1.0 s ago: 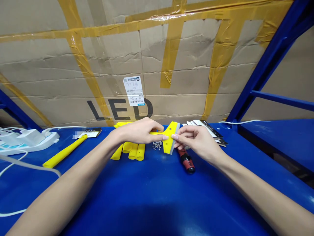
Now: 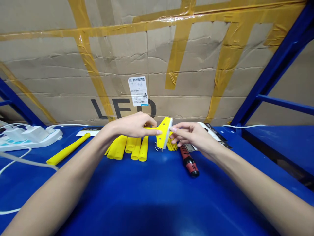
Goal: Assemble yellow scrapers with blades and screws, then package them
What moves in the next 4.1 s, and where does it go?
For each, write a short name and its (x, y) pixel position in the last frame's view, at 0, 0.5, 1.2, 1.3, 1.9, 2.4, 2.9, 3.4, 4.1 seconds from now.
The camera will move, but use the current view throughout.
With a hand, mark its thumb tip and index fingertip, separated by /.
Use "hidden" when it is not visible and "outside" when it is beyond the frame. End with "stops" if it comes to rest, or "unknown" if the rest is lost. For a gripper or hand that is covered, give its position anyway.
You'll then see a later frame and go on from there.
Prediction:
yellow scraper with metal blade: (158, 130) (139, 135) (137, 136) (137, 137) (145, 136) (148, 142) (142, 138) (142, 138) (148, 139)
left hand: (163, 134)/(145, 132) (142, 138)/(130, 140) (139, 140)/(128, 142) (140, 140)/(129, 142) (149, 141)/(136, 139) (152, 144)/(139, 143) (146, 143)/(133, 143) (146, 143)/(134, 144) (152, 145)/(138, 144)
right hand: (169, 129)/(171, 132) (165, 143)/(161, 144) (166, 145)/(164, 147) (167, 146)/(164, 148) (169, 147)/(168, 147) (160, 136)/(163, 145) (170, 147)/(171, 149) (172, 148)/(171, 151) (164, 141)/(174, 142)

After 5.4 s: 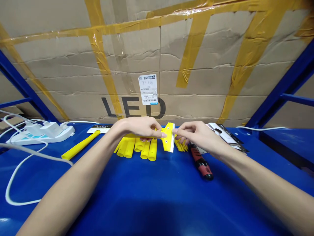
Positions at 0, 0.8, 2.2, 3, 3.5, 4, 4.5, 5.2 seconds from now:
yellow scraper with metal blade: (162, 134) (174, 136) (139, 138) (142, 140) (142, 141) (144, 139) (139, 136) (139, 136)
left hand: (167, 141)/(154, 140) (158, 143)/(179, 145) (148, 135)/(156, 123) (154, 136)/(156, 128) (158, 138)/(161, 131) (159, 134)/(161, 126) (152, 130)/(154, 121) (154, 131)/(155, 123)
right hand: (172, 135)/(178, 138) (175, 140)/(177, 139) (178, 153)/(175, 157) (174, 136)/(184, 135) (175, 137)/(180, 135) (172, 133)/(181, 128) (173, 150)/(167, 151) (175, 155)/(176, 157)

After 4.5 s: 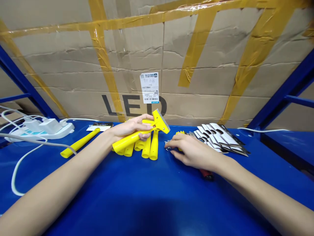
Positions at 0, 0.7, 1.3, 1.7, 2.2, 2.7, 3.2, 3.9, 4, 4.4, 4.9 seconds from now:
yellow scraper with metal blade: (140, 134) (139, 135) (144, 141) (149, 145) (150, 147) (151, 150) (151, 144) (148, 142) (148, 145) (147, 148) (147, 150)
red and black screwdriver: (204, 172) (204, 172) (204, 172) (204, 172) (204, 172) (204, 172) (204, 172) (219, 132) (224, 135) (221, 142) (219, 141)
left hand: (153, 128)/(155, 120) (154, 130)/(156, 122) (161, 136)/(163, 127) (166, 141)/(168, 132) (168, 144)/(169, 133) (169, 148)/(170, 138) (169, 139)/(168, 129) (164, 134)/(162, 124) (164, 136)/(161, 125) (165, 139)/(160, 129) (166, 140)/(160, 129)
right hand: (173, 150)/(167, 150) (176, 155)/(176, 157) (176, 139)/(172, 140) (175, 132)/(172, 132) (173, 134)/(173, 134) (175, 138)/(175, 118) (183, 123)/(192, 126) (217, 134)/(211, 129) (229, 133)/(222, 129) (227, 141)/(221, 138) (222, 144)/(221, 138)

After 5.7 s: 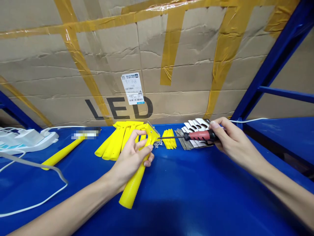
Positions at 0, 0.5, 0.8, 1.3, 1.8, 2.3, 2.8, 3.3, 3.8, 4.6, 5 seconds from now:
red and black screwdriver: (196, 136) (191, 135) (191, 136) (191, 136) (190, 137) (193, 139) (192, 137) (190, 140) (192, 137) (193, 141) (193, 141)
right hand: (210, 122)/(211, 129) (205, 130)/(203, 125) (203, 134)/(199, 126) (205, 127)/(204, 131) (202, 134)/(200, 129) (204, 127)/(203, 132) (203, 133)/(203, 131) (201, 130)/(201, 134) (202, 133)/(204, 132) (204, 127)/(204, 134) (204, 128)/(204, 133)

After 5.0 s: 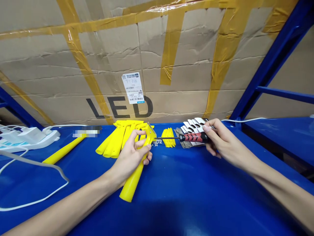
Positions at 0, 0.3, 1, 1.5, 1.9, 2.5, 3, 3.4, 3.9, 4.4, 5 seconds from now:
red and black screwdriver: (192, 138) (192, 136) (196, 132) (194, 133) (191, 132) (195, 132) (189, 132) stops
right hand: (202, 126)/(203, 131) (196, 140)/(194, 134) (202, 134)/(202, 128) (201, 137)/(202, 131) (207, 132)/(205, 125) (210, 122)/(205, 128) (204, 129)/(200, 126) (206, 131)/(203, 123) (208, 123)/(207, 128) (205, 132)/(203, 125) (206, 128)/(202, 122)

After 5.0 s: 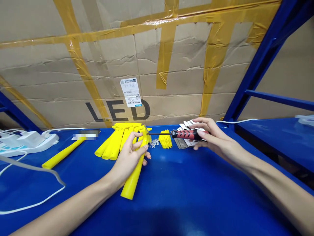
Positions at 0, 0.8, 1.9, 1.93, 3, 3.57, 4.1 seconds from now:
yellow scraper with metal blade: (138, 161) (137, 161) (136, 162) (136, 161) (132, 146) (140, 143) (156, 140)
red and black screwdriver: (184, 134) (185, 134) (186, 134) (186, 134) (193, 127) (179, 147) (183, 153)
left hand: (153, 144)/(144, 138) (152, 144)/(145, 137) (152, 142)/(145, 136) (152, 143)/(145, 136) (146, 130)/(139, 120) (156, 131)/(152, 123) (173, 130)/(167, 123)
right hand: (197, 129)/(195, 124) (196, 131)/(195, 124) (196, 134)/(192, 129) (196, 133)/(192, 130) (197, 124)/(196, 124) (180, 149)/(178, 150) (201, 131)/(199, 132)

